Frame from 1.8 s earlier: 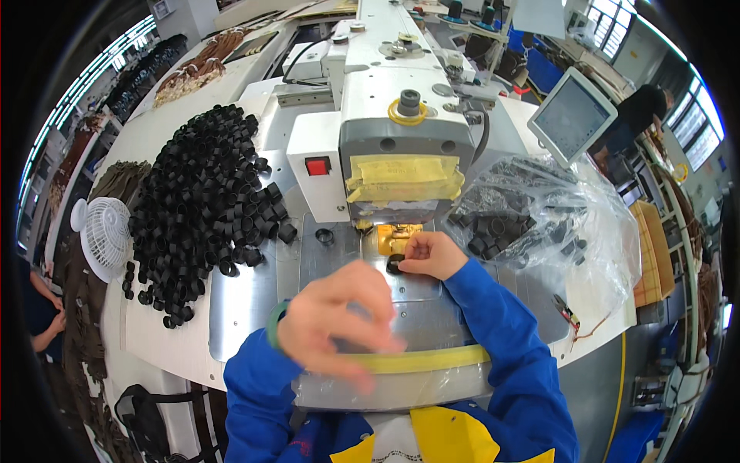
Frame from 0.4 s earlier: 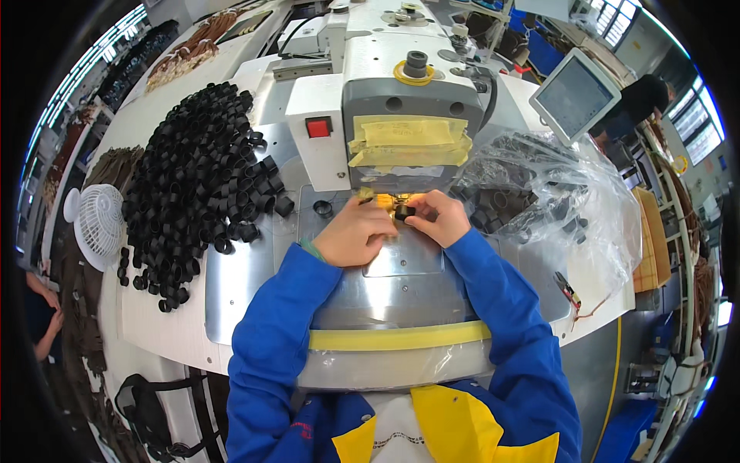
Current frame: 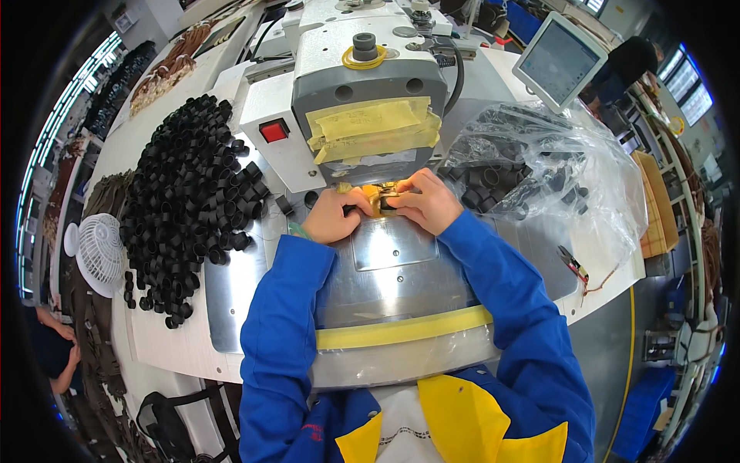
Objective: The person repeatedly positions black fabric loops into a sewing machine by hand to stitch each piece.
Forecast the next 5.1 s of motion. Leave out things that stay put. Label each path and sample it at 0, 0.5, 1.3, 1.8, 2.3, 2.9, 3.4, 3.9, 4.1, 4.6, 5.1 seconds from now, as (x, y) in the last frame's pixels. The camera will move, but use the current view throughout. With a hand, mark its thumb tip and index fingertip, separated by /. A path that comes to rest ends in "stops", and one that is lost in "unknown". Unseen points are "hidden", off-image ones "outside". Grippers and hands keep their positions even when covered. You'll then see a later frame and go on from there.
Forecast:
left hand: (360, 213)/(368, 211) (381, 199)/(375, 193) (384, 197)/(374, 194) (380, 197)/(371, 195) (383, 196)/(373, 192) (374, 217)/(375, 211) (378, 213)/(371, 210) (381, 199)/(374, 191) stops
right hand: (398, 211)/(393, 202) (396, 201)/(397, 189) (396, 197)/(403, 189) (396, 198)/(404, 191) (396, 199)/(404, 190) (384, 217)/(390, 206) (394, 223)/(394, 212) (396, 198)/(402, 190) stops

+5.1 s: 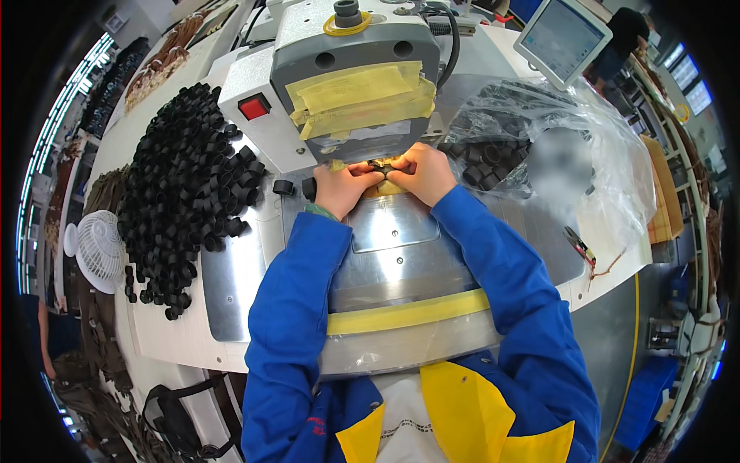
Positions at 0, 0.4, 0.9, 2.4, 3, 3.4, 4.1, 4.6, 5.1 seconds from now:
black fabric loop: (384, 170) (384, 170) (371, 205) hidden hidden hidden hidden hidden hidden
black fabric loop: hidden hidden hidden (376, 203) (374, 207) (391, 180) (383, 169) stops
left hand: (379, 177)/(370, 173) (376, 179)/(368, 171) (361, 210)/(359, 194) (379, 214)/(376, 189) (378, 218)/(377, 195) (356, 196)/(370, 190) (383, 176)/(373, 172) stops
right hand: (391, 176)/(399, 169) (392, 176)/(398, 164) (384, 211)/(390, 200) (389, 198)/(389, 193) (382, 211)/(387, 196) (398, 191)/(397, 173) (395, 177)/(398, 164) stops

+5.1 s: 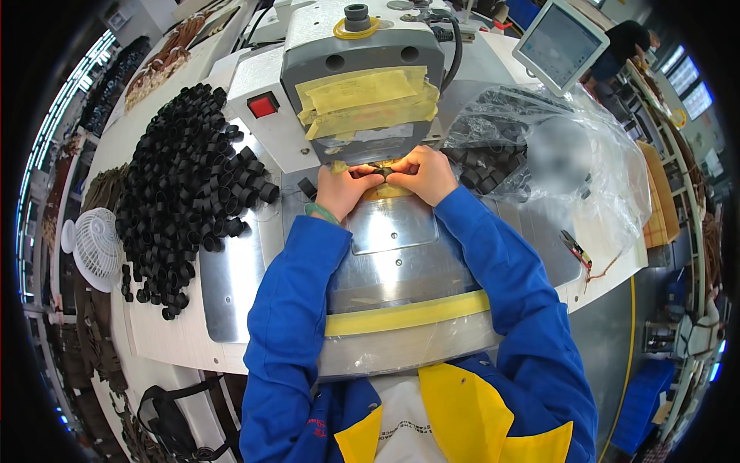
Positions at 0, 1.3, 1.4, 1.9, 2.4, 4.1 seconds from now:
black fabric loop: (384, 172) (386, 176) (386, 192) (391, 212) (382, 176) (384, 173)
left hand: (379, 179)/(372, 173) (382, 186)/(368, 181) (386, 198)/(372, 192) (381, 200)/(392, 188) (379, 184)/(369, 176) (374, 179)/(368, 176)
right hand: (392, 180)/(399, 171) (394, 184)/(399, 173) (395, 196)/(397, 185) (388, 217)/(397, 211) (390, 186)/(393, 175) (393, 179)/(398, 173)

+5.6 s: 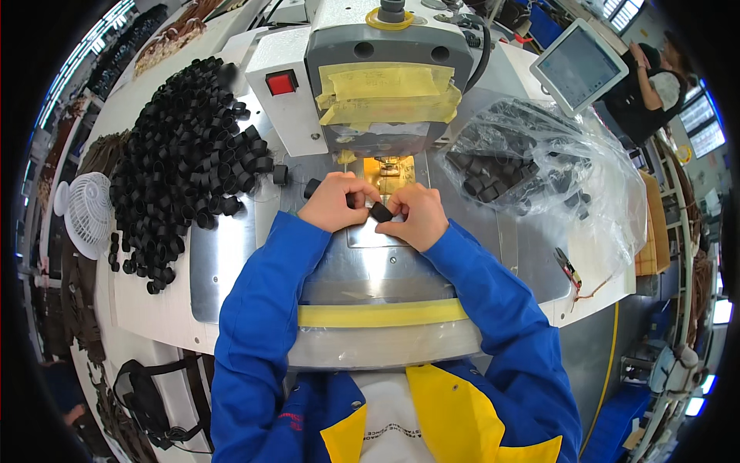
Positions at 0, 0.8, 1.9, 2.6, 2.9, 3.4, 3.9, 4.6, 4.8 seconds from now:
black fabric loop: hidden (455, 160) (384, 199) (381, 201) (392, 180) (388, 176) (388, 168) stops
left hand: (364, 214)/(375, 203) (300, 170)/(304, 161) (388, 209)/(391, 181) (381, 209)/(377, 197) (363, 187)/(370, 179) (365, 184)/(362, 178) (382, 173)/(374, 169) (377, 175)/(369, 168) (377, 175)/(367, 168)
right hand: (381, 227)/(393, 215) (456, 161)/(466, 156) (389, 189)/(389, 190) (388, 199)/(394, 192) (402, 188)/(405, 176) (400, 187)/(391, 177) (398, 176)/(405, 171) stops

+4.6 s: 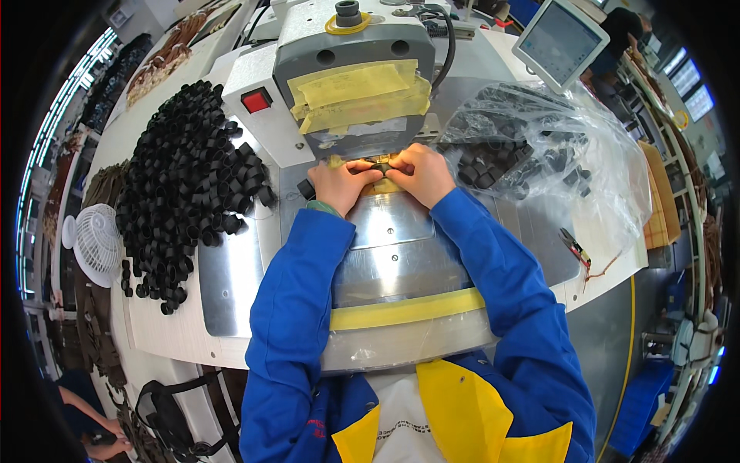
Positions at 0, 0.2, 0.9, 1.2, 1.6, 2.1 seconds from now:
black fabric loop: (383, 168) (384, 168) (380, 169) (384, 169) (387, 197) (379, 184)
left hand: (372, 176)/(364, 171) (372, 176)/(362, 170) (369, 176)/(361, 172) (378, 177)/(364, 169) (377, 204)/(373, 198) (366, 189)/(363, 179)
right hand: (392, 174)/(399, 169) (392, 173)/(399, 166) (389, 176)/(394, 169) (393, 177)/(398, 167) (383, 203)/(391, 193) (389, 196)/(391, 189)

